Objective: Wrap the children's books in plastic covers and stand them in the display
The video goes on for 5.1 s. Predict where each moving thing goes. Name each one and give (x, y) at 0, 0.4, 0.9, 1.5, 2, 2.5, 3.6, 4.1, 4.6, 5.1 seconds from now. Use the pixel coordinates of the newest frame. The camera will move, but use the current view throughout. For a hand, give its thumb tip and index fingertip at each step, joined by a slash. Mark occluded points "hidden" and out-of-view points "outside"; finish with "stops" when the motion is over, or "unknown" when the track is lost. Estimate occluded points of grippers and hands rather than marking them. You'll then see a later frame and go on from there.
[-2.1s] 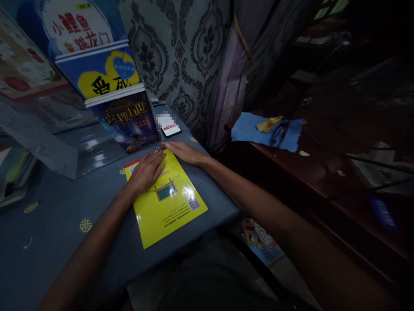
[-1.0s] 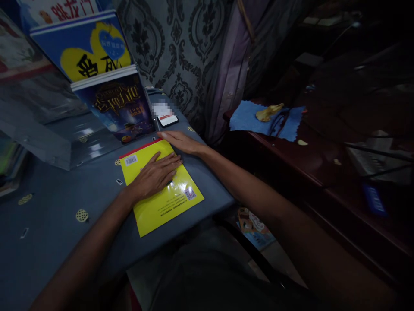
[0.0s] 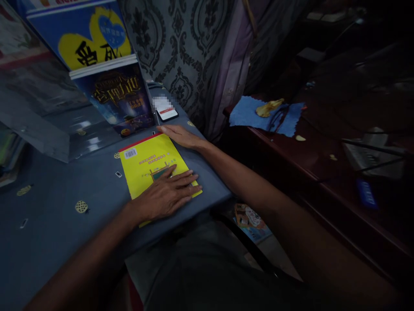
left hand: (191, 197)/(203, 189) (191, 200)/(202, 191) (190, 201)/(201, 192) (185, 201)/(187, 199) (180, 194)/(192, 192) (174, 188)/(191, 189) (156, 236)/(169, 212) (139, 224)/(145, 199) (132, 176)/(133, 159) (131, 167)/(132, 153)
right hand: (159, 127)/(153, 133) (156, 137)/(151, 137) (181, 168)/(169, 165) (197, 202)/(180, 187) (196, 218)/(182, 198) (180, 235)/(165, 212) (143, 255)/(133, 244) (145, 251)/(130, 242) (148, 249)/(134, 243) (145, 265)/(135, 244)

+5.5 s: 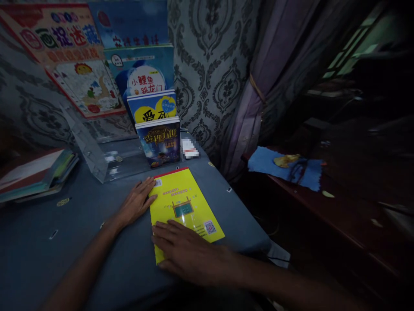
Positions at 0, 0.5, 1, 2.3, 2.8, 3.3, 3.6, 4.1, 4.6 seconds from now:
left hand: (155, 195)/(158, 182) (154, 196)/(157, 182) (153, 194)/(157, 182) (155, 194)/(157, 183) (155, 195)/(156, 183) (156, 194)/(157, 184) (159, 205)/(160, 199) (179, 246)/(168, 219) (172, 238)/(165, 214)
right hand: (156, 267)/(150, 241) (154, 246)/(149, 227) (161, 201)/(158, 187) (188, 188)/(182, 179) (204, 212)/(193, 200) (205, 218)/(194, 205) (209, 232)/(196, 213) (216, 273)/(197, 236) (210, 268)/(194, 245)

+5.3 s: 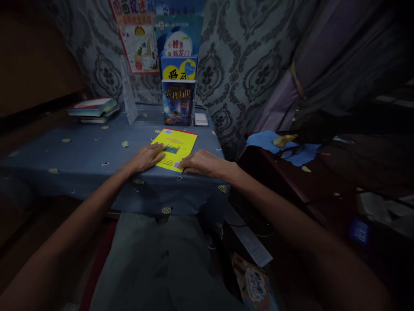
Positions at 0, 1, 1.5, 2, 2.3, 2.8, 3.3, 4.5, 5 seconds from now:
yellow children's workbook with a red stripe: (173, 148) (173, 148) (173, 148) (173, 148) (171, 147) (167, 144) (163, 141) (168, 138) (160, 141)
left hand: (165, 154)/(166, 148) (166, 154)/(166, 148) (176, 174)/(181, 167) (170, 169)/(177, 168) (166, 165)/(174, 167) (169, 152)/(167, 157) (176, 150)/(175, 148) (187, 145)/(186, 147) (176, 165)/(174, 148)
right hand: (183, 171)/(176, 170) (183, 163)/(178, 164) (187, 163)/(179, 161) (188, 164)/(179, 162) (185, 166)/(179, 162) (165, 162)/(163, 164) (172, 152)/(170, 157) (203, 140)/(197, 137) unknown

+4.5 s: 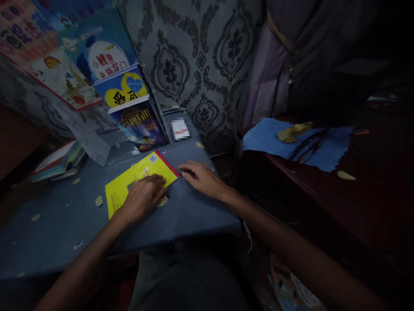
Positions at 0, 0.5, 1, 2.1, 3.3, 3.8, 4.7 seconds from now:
yellow children's workbook with a red stripe: (140, 184) (132, 191) (132, 191) (111, 190) (139, 193) stops
left hand: (165, 187)/(166, 184) (161, 215)/(152, 190) (153, 239)/(148, 205) (87, 188)/(92, 196) (135, 193)/(134, 175) (119, 185)/(123, 179) (122, 188)/(124, 176)

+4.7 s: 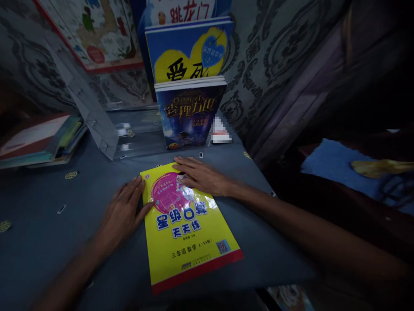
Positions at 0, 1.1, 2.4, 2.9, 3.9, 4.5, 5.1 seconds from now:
yellow children's workbook with a red stripe: (183, 216) (182, 201) (190, 195) stops
left hand: (152, 204)/(147, 182) (178, 167)/(182, 157) (155, 169)/(160, 161) (156, 170)/(161, 161) (156, 171)/(161, 162) (153, 182)/(155, 173) (135, 272)/(157, 251)
right hand: (178, 181)/(171, 167) (218, 205)/(214, 181) (150, 205)/(143, 196) (154, 254)/(148, 237) (155, 239)/(154, 248) (163, 255)/(149, 248) (164, 263)/(159, 255)

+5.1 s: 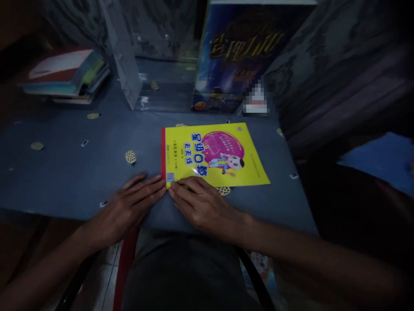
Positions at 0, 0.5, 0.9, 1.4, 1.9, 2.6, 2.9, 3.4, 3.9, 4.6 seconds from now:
yellow children's workbook with a red stripe: (210, 155) (210, 155) (210, 155) (210, 155) (210, 155) (210, 155) (217, 152) (221, 152) (212, 154) (212, 154)
left hand: (148, 203)/(171, 189) (148, 220)/(174, 199) (146, 212)/(169, 198) (151, 211)/(168, 194) (179, 199)/(181, 184) (259, 181)/(248, 179) (268, 179)/(254, 179) (275, 179)/(257, 178) (244, 183)/(257, 181) (188, 191)/(224, 189)
right hand: (175, 200)/(170, 195) (232, 187)/(223, 176) (273, 187)/(260, 179) (286, 183)/(267, 180) (278, 191)/(265, 178) (293, 184)/(285, 155) (293, 183)/(285, 155) (291, 182)/(286, 154) (282, 195)/(263, 182) (276, 197)/(256, 179)

